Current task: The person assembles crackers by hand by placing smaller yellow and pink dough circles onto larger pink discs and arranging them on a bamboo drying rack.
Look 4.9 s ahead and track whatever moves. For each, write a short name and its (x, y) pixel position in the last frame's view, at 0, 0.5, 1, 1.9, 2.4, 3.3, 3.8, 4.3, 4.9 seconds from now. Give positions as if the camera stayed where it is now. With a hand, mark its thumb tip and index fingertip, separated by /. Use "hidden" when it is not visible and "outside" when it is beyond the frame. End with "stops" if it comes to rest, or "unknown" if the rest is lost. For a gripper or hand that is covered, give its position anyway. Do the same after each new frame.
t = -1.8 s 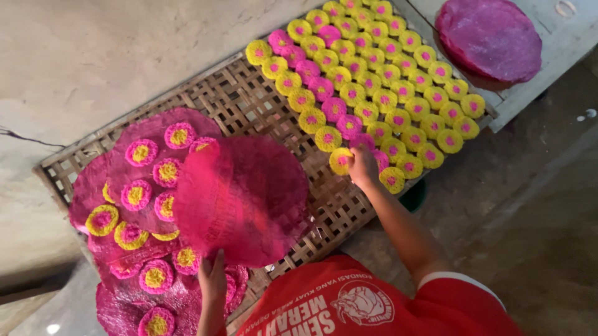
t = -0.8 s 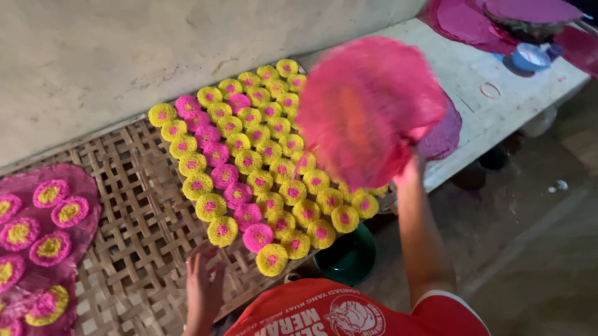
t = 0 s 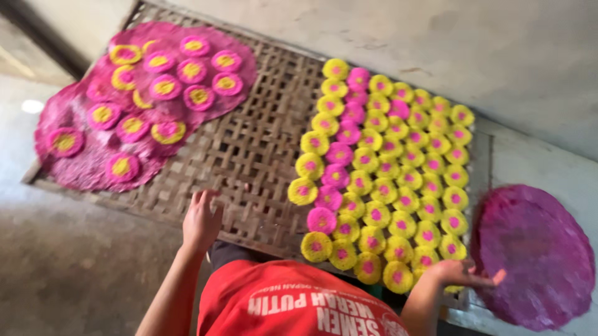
round pink plastic sheet: (192, 75) (192, 75) (192, 75) (192, 75) (192, 75) (189, 65) (195, 119) (214, 141) (214, 141)
pink cracker with yellow center: (198, 97) (198, 97) (199, 90) (288, 206) stops
pink cracker with yellow center: (164, 87) (164, 87) (164, 87) (168, 90) (178, 99) (276, 230) (286, 231) stops
pink cracker with yellow center: (225, 61) (225, 61) (225, 61) (225, 61) (225, 61) (225, 61) (223, 112) (241, 126) (247, 121)
pink cracker with yellow center: (194, 46) (194, 46) (194, 46) (194, 46) (194, 46) (194, 46) (192, 93) (213, 113) (211, 116)
pink cracker with yellow center: (226, 83) (226, 83) (226, 83) (226, 83) (226, 83) (226, 83) (228, 145) (243, 162) (243, 162)
pink cracker with yellow center: (192, 70) (192, 70) (192, 70) (192, 70) (192, 70) (192, 70) (188, 123) (208, 141) (208, 141)
pink cracker with yellow center: (159, 62) (159, 62) (159, 62) (159, 62) (159, 62) (159, 62) (151, 105) (174, 113) (174, 113)
left hand: (221, 206)/(216, 194) (178, 107)/(174, 96) (201, 84)/(192, 73) (168, 87)/(153, 72) (176, 99)/(175, 93) (186, 102)/(184, 98) (179, 148)/(196, 141) (200, 106)/(191, 92) (201, 106)/(196, 100)
right hand: (482, 264)/(502, 272) (302, 176)/(313, 167) (222, 151)/(229, 144) (289, 204)/(300, 201) (219, 168)/(220, 162) (273, 223)/(293, 217) (263, 149)/(268, 140) (227, 125)/(228, 116) (245, 115)/(247, 116)

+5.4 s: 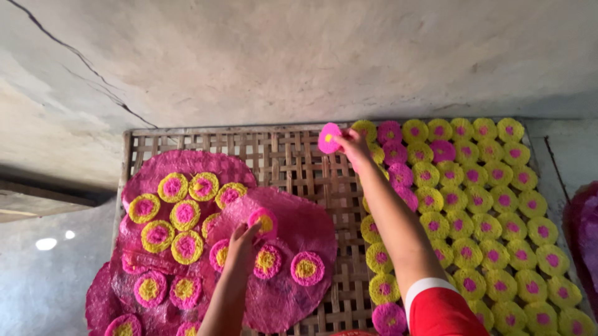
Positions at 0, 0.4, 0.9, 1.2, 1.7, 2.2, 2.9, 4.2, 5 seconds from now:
round pink plastic sheet: (273, 259) (273, 259) (273, 259) (273, 259) (273, 259) (285, 266) (283, 259) (247, 256) (216, 263)
pink cracker with yellow center: (263, 224) (265, 225) (314, 182) (335, 158) stops
pink cracker with yellow center: (306, 268) (306, 268) (306, 268) (304, 267) (302, 269) (347, 259) (339, 179) (338, 173) (338, 173)
pink cracker with yellow center: (265, 261) (265, 261) (265, 261) (265, 261) (265, 261) (280, 267) (280, 261) (341, 199) (340, 197)
pink cracker with yellow center: (222, 256) (222, 256) (222, 256) (222, 256) (222, 256) (222, 256) (222, 256) (243, 263) (332, 233)
left hand: (256, 223)/(256, 218) (265, 225)/(264, 219) (304, 235)/(298, 214) (298, 274)/(297, 252) (300, 273)/(288, 249) (301, 281)/(295, 265) (226, 287)/(218, 284) (204, 281)/(208, 268) (168, 291)/(181, 282)
right hand: (336, 139)/(338, 136) (345, 131)/(354, 118) (313, 180)/(314, 180) (338, 155)/(340, 146) (321, 241)/(326, 243) (344, 265)/(340, 259) (345, 181)/(345, 168) (335, 206)/(339, 194) (340, 232)/(342, 226)

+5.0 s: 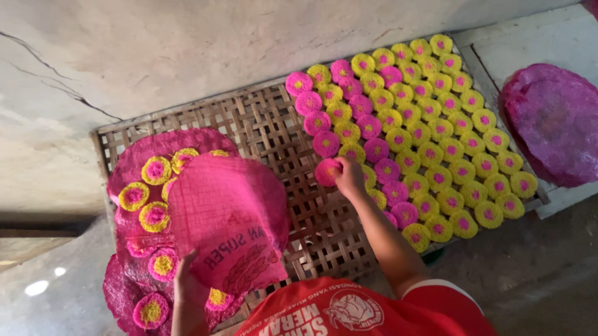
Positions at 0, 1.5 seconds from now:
round pink plastic sheet: (229, 222) outside
pink cracker with yellow center: (328, 172) (351, 173)
left hand: (193, 252)/(202, 244) (347, 219)/(347, 216)
right hand: (335, 167)/(335, 161) outside

